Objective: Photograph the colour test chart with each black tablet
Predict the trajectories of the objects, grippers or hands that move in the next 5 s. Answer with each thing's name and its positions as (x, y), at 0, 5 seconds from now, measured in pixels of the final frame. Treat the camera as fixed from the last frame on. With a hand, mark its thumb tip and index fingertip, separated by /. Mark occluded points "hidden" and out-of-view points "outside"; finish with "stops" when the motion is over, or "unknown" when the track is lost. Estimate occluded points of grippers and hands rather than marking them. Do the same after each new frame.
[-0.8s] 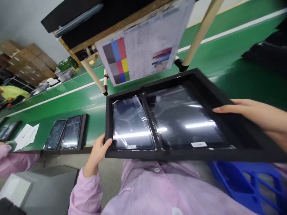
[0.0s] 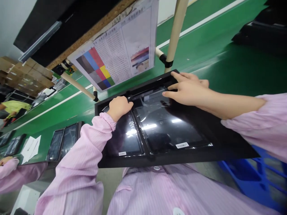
left hand: (129, 103)/(124, 105) (165, 159)/(165, 139)

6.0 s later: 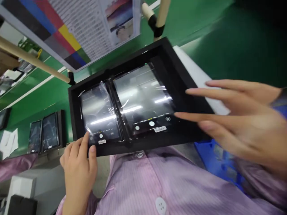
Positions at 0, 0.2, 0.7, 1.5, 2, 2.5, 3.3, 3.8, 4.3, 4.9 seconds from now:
black tablet: (99, 115) (99, 115) (99, 115) (99, 115) (98, 115) (102, 99) (99, 93) (95, 99) (82, 124) (93, 119)
left hand: (94, 147)/(90, 132) (93, 144)/(80, 132) (90, 136)/(82, 129) (81, 133)/(76, 126) (72, 133)/(76, 121) (66, 146)/(71, 129) (108, 142)/(54, 139) (87, 159)/(54, 134) (52, 140)/(50, 123) (61, 130)/(61, 115)
right hand: (211, 118)/(182, 116) (182, 120)/(169, 122) (203, 114)/(180, 110) (209, 114)/(191, 112) (148, 129)/(137, 115) (120, 119)/(113, 110) (110, 137)/(111, 129) (107, 134)/(110, 126) unknown

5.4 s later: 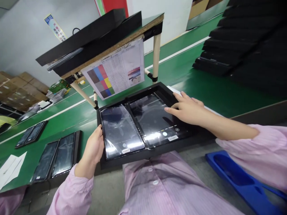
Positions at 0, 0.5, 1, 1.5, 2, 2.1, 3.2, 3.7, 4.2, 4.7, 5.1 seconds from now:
black tablet: (155, 119) (160, 117) (126, 110) (122, 113) (125, 111) (125, 111) (117, 123) (150, 119) (165, 117) (161, 118) (161, 118)
left hand: (103, 127)/(105, 123) (102, 126)/(102, 121) (117, 144)/(103, 127) (129, 149)/(100, 138) (129, 149)/(100, 139) (129, 149)/(100, 139) (96, 152)/(91, 138) (122, 134)/(115, 122) (141, 116)/(142, 113) (113, 131)/(117, 126) (115, 129)/(116, 125)
right hand: (164, 108)/(170, 112) (159, 107)/(161, 95) (149, 127)/(149, 92) (143, 116)/(133, 121) (146, 118)/(135, 120) (145, 118)/(135, 120) (154, 114)/(136, 100) unknown

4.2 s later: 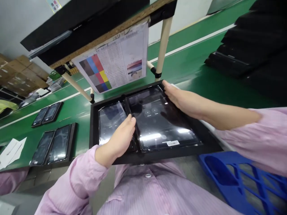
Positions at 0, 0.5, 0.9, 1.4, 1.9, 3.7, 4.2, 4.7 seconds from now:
large black foam tray: (146, 124) (146, 124) (146, 124) (146, 124) (146, 124) hidden (238, 105) (225, 100)
black tablet: (112, 122) (112, 122) (112, 122) (112, 122) (112, 122) hidden (214, 78) (208, 76)
black tablet: (161, 119) (157, 120) (157, 120) (157, 120) (157, 120) hidden (239, 109) (237, 107)
white foam strip: (213, 130) (213, 130) (213, 130) (213, 130) (213, 130) hidden (180, 126) (193, 126)
left hand: (134, 118)/(136, 113) (105, 130)/(110, 124) (106, 128)/(109, 123) (116, 130)/(119, 125) (113, 128)/(118, 121) unknown
right hand: (168, 81)/(159, 81) (155, 115)/(147, 111) (172, 113)/(165, 117) (186, 105)/(172, 105) (196, 108)/(181, 110) unknown

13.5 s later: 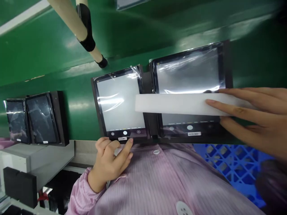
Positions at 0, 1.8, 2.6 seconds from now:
white foam strip: (195, 104) outside outside
left hand: (126, 150)/(131, 141) (139, 144)/(139, 133) (90, 131)/(94, 120)

